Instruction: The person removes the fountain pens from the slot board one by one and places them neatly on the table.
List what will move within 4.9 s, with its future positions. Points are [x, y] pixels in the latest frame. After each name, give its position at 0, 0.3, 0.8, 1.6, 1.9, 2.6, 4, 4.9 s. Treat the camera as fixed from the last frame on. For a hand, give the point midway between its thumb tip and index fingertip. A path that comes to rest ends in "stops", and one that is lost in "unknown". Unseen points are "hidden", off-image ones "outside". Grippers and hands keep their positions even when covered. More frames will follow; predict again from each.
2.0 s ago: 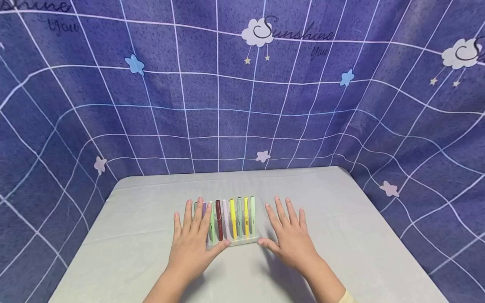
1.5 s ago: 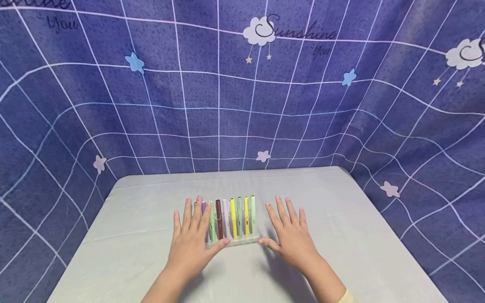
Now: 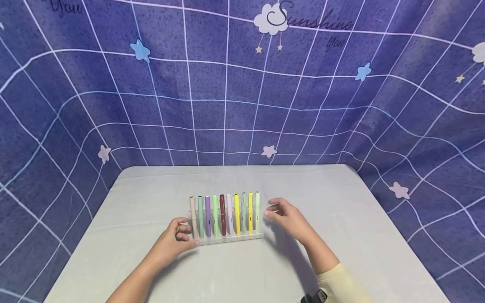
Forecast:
pale mint green fountain pen: [258, 211] [258, 211] [257, 212] [268, 203] [274, 208] [270, 230] stops
left hand: [188, 229] [189, 237] stops
right hand: [261, 207] [257, 211] [251, 217] [260, 207] [267, 211] [264, 233] [248, 215] [245, 218]

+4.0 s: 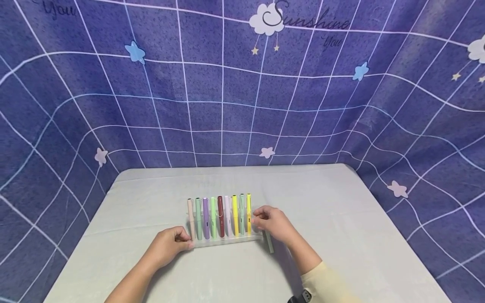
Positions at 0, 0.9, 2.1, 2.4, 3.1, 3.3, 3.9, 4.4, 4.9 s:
golden yellow fountain pen: [249, 213] [250, 214] [273, 218] [274, 228] [273, 230] [274, 230] [274, 230] [274, 228] [278, 242]
right hand: [247, 218] [245, 220] [269, 222] [269, 231] [271, 233] [272, 233] [269, 232] [269, 232] [262, 216]

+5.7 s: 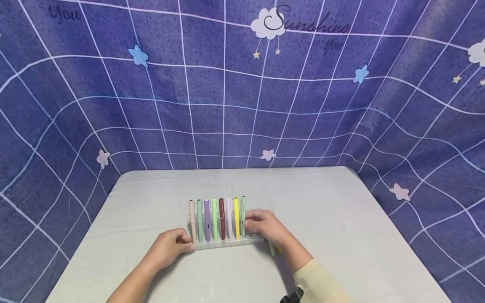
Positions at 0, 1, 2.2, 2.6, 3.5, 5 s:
sage green fountain pen: [243, 216] [244, 218] [282, 219] [284, 232] [284, 232] [281, 229]
right hand: [238, 221] [238, 226] [276, 222] [278, 233] [277, 234] [264, 214]

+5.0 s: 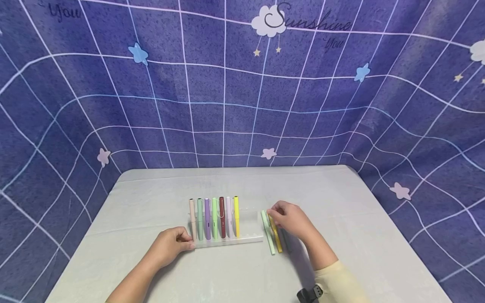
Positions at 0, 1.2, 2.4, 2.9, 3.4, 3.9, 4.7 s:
bright yellow fountain pen: [236, 216] [237, 217] [248, 218] [260, 219] [276, 217] [288, 219] [289, 229]
right hand: [265, 213] [231, 224] [242, 224] [254, 224] [269, 220] [281, 222] [284, 232]

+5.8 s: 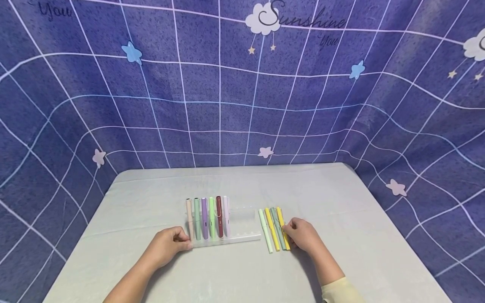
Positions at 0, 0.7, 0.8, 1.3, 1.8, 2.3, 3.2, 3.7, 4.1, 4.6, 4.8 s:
right hand: [280, 230] [278, 231] [277, 231] [279, 230] [281, 228] [272, 213] [236, 218] [224, 220] [222, 223] [222, 223] [224, 219]

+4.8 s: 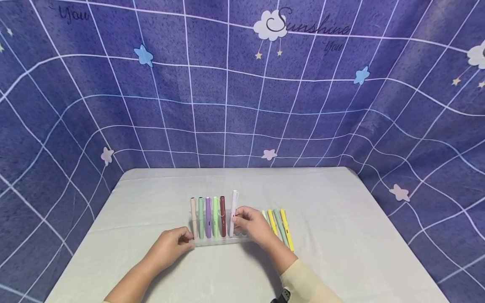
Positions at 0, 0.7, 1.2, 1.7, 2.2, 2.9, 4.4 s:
pale lilac fountain pen: [233, 213] [241, 219] [250, 219] [261, 218] [275, 220] [293, 224] [293, 230]
right hand: [227, 219] [236, 223] [244, 223] [256, 222] [269, 223] [287, 226] [291, 229]

